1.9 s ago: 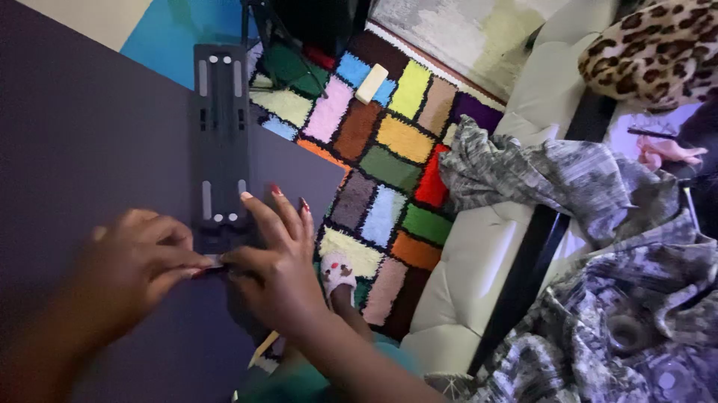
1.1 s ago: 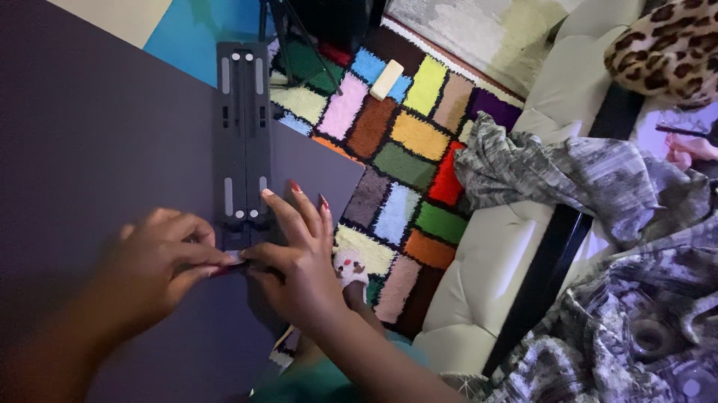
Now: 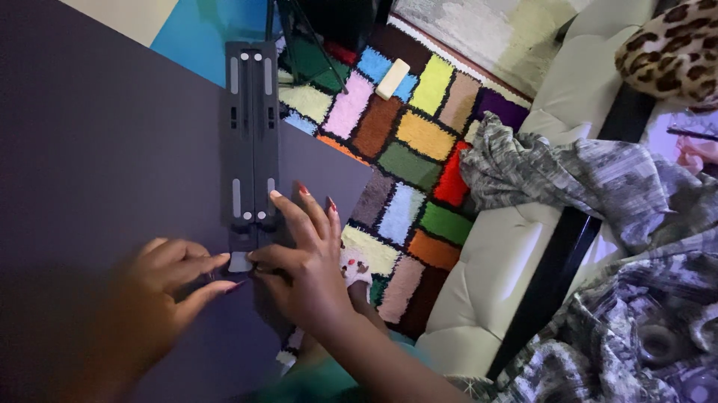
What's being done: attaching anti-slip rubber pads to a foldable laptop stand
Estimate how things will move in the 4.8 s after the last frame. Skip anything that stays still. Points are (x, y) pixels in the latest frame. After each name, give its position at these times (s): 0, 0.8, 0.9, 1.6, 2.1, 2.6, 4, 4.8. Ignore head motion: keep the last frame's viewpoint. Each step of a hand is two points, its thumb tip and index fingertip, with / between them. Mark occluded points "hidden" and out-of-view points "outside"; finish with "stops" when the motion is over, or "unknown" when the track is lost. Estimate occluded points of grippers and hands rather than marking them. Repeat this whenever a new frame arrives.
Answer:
black foldable laptop stand: (254, 154) (254, 154) (254, 154) (254, 154) (240, 155) (205, 81) outside outside
left hand: (235, 291)/(224, 258) (242, 278)/(237, 260) (242, 278)/(240, 263) (230, 273)/(228, 251) (227, 233)/(207, 210) (239, 186)/(218, 151) (187, 22)/outside (211, 85)/(197, 38)
right hand: (260, 276)/(254, 262) (262, 270)/(256, 259) (264, 270)/(256, 259) (263, 270)/(268, 243) (255, 220)/(275, 190) (217, 149)/(234, 146) outside outside

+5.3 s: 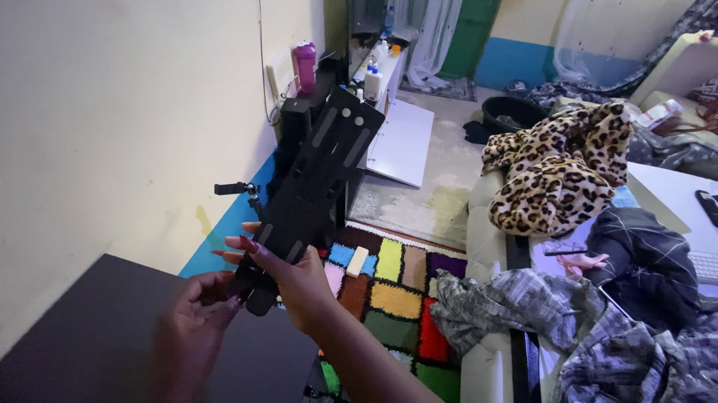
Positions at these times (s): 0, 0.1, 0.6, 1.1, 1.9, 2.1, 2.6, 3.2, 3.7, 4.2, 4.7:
black foldable laptop stand: (307, 198) (305, 196) (292, 195) (321, 198) (549, 8) outside (551, 58) (516, 46) (528, 26) (525, 15) (549, 14)
grey rubber pad: hidden hidden hidden hidden hidden hidden (458, 89) (452, 60) (467, 35) (480, 23) (501, 11)
grey rubber pad: hidden hidden hidden hidden hidden hidden hidden hidden (484, 45) (496, 35) (510, 23)
left hand: (236, 300)/(232, 280) (234, 300)/(230, 283) (220, 296)/(221, 294) (247, 285)/(247, 272) (466, 110)/(459, 109) (503, 80)/(492, 82) (453, 82)/(451, 87) (453, 61)/(456, 55) (470, 37)/(471, 30) (483, 24)/(482, 22) (499, 12)/(502, 9)
right hand: (254, 245)/(247, 227) (253, 244)/(244, 227) (246, 250)/(234, 233) (279, 238)/(272, 224) (517, 61)/(503, 44) (544, 46)/(536, 34) (516, 61)/(513, 60) (488, 44)/(488, 43) (507, 18)/(507, 20) (505, 16)/(510, 16) (525, 8)/(538, 8)

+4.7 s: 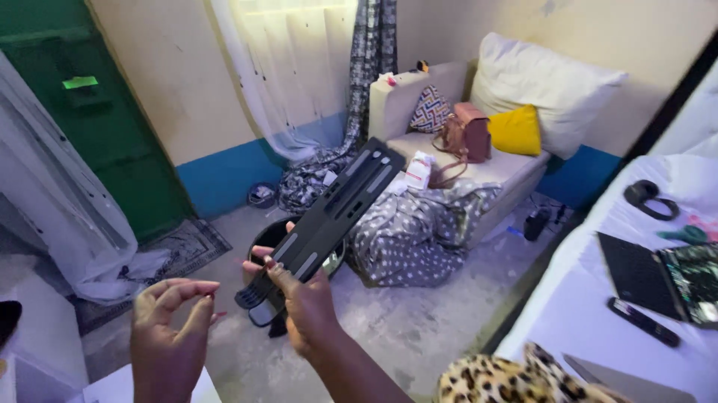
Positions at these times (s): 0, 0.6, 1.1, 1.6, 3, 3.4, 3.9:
black foldable laptop stand: (325, 229) (340, 147) (354, 151) stops
grey rubber pad: (210, 296) (263, 186) (284, 157) (291, 141) (303, 135) stops
grey rubber pad: (261, 313) (286, 192) (289, 160) (294, 145) hidden hidden hidden
left hand: (207, 301)/(210, 289) (259, 191)/(259, 184) (279, 157)/(275, 154) (286, 137)/(284, 136) (298, 131)/(295, 134) stops
right hand: (272, 264)/(291, 226) (293, 166)/(311, 146) (305, 145)/(319, 138) (311, 132)/(324, 133) (307, 141)/(326, 133) stops

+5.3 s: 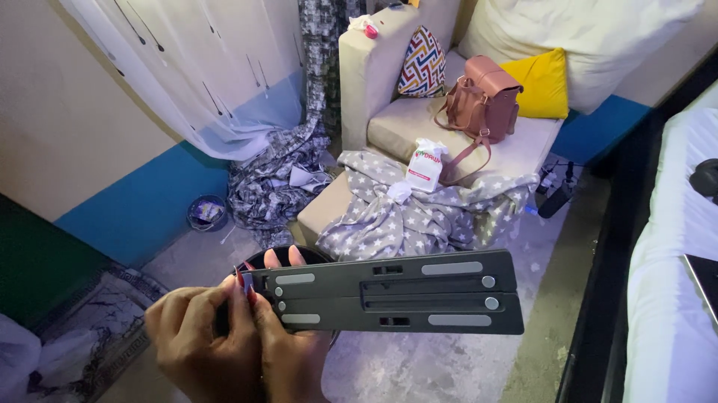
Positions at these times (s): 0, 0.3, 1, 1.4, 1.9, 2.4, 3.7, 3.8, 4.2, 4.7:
grey rubber pad: (247, 282) (244, 281) (246, 283) (243, 283) (243, 281) (243, 281) (227, 287) (225, 289) (224, 297) (218, 303)
left hand: (235, 285)/(229, 288) (229, 283)/(227, 287) (228, 285)/(227, 288) (226, 287)/(224, 291) (227, 285)/(226, 291) (232, 287)/(225, 289) (229, 297)/(218, 279) (226, 291)/(221, 280) (203, 288)/(225, 283) (218, 291)/(225, 288)
right hand: (257, 300)/(291, 252) (257, 301)/(291, 252) (254, 302)/(289, 253) (254, 305)/(290, 249) (251, 301)/(287, 252) (252, 299)/(288, 253) (250, 301)/(286, 253) (248, 303)/(282, 255) (249, 305)/(281, 255) (238, 321)/(268, 268)

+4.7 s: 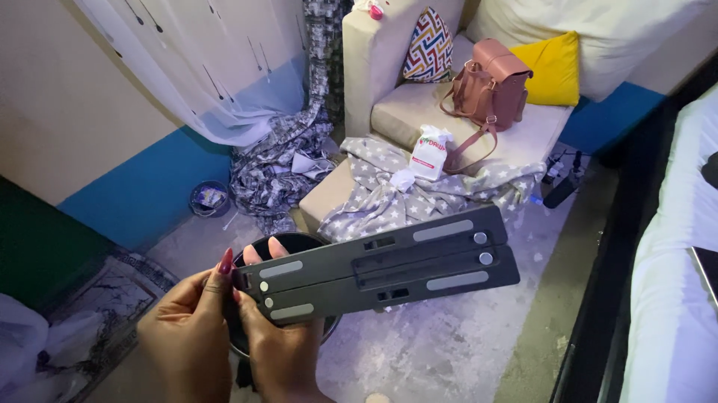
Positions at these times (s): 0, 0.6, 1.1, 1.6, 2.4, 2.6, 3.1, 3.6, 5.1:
black foldable laptop stand: (361, 274) (348, 268) (319, 250) (261, 221) (242, 215) (213, 210) (283, 216) (247, 217) (316, 200)
grey rubber pad: (222, 280) (216, 303) (232, 328) (248, 352) (256, 340) (267, 345) (304, 362) hidden (239, 310)
grey rubber pad: hidden hidden hidden (279, 361) (291, 361) (303, 359) (336, 354) (313, 337) (256, 317)
left hand: (222, 268)/(229, 265) (208, 288)/(223, 286) (215, 314)/(232, 317) (250, 342)/(260, 327) (266, 333)/(276, 340) (254, 319)/(269, 329) (262, 324)/(304, 326) (286, 337)/(295, 341) (262, 324)/(266, 316)
right hand: (242, 297)/(273, 247) (238, 297)/(258, 257) (252, 294)/(241, 273) (249, 316)/(226, 290) (242, 310)/(225, 297) (236, 318)/(220, 300) (286, 315)/(264, 296) (274, 344)/(251, 318) (266, 258)/(250, 229)

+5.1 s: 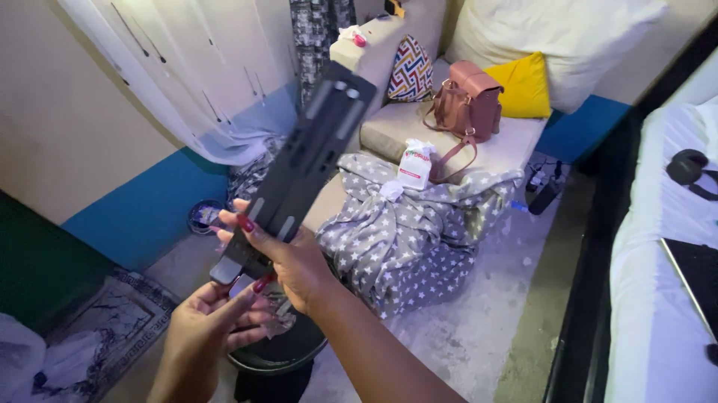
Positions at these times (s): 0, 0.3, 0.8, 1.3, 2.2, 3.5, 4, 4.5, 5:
black foldable laptop stand: (294, 179) (302, 182) (334, 206) (347, 232) (341, 233) (341, 236) (342, 234) stops
grey rubber pad: (226, 270) (224, 269) (231, 254) (241, 244) (238, 244) (240, 248) (240, 246) stops
grey rubber pad: (243, 287) (237, 285) (243, 282) (244, 272) (244, 271) (246, 275) (246, 273) stops
left hand: (248, 292)/(253, 288) (238, 287)/(237, 299) (232, 276)/(235, 297) (230, 264)/(230, 301) (233, 262)/(229, 298) (237, 270)/(229, 306) (236, 264)/(230, 300) stops
right hand: (249, 225)/(238, 205) (243, 228)/(239, 208) (265, 229)/(271, 206) (284, 231)/(296, 211) (274, 233)/(288, 211) (274, 236)/(289, 215) (276, 236)/(290, 212) (276, 233)/(289, 210) (276, 229)/(289, 207)

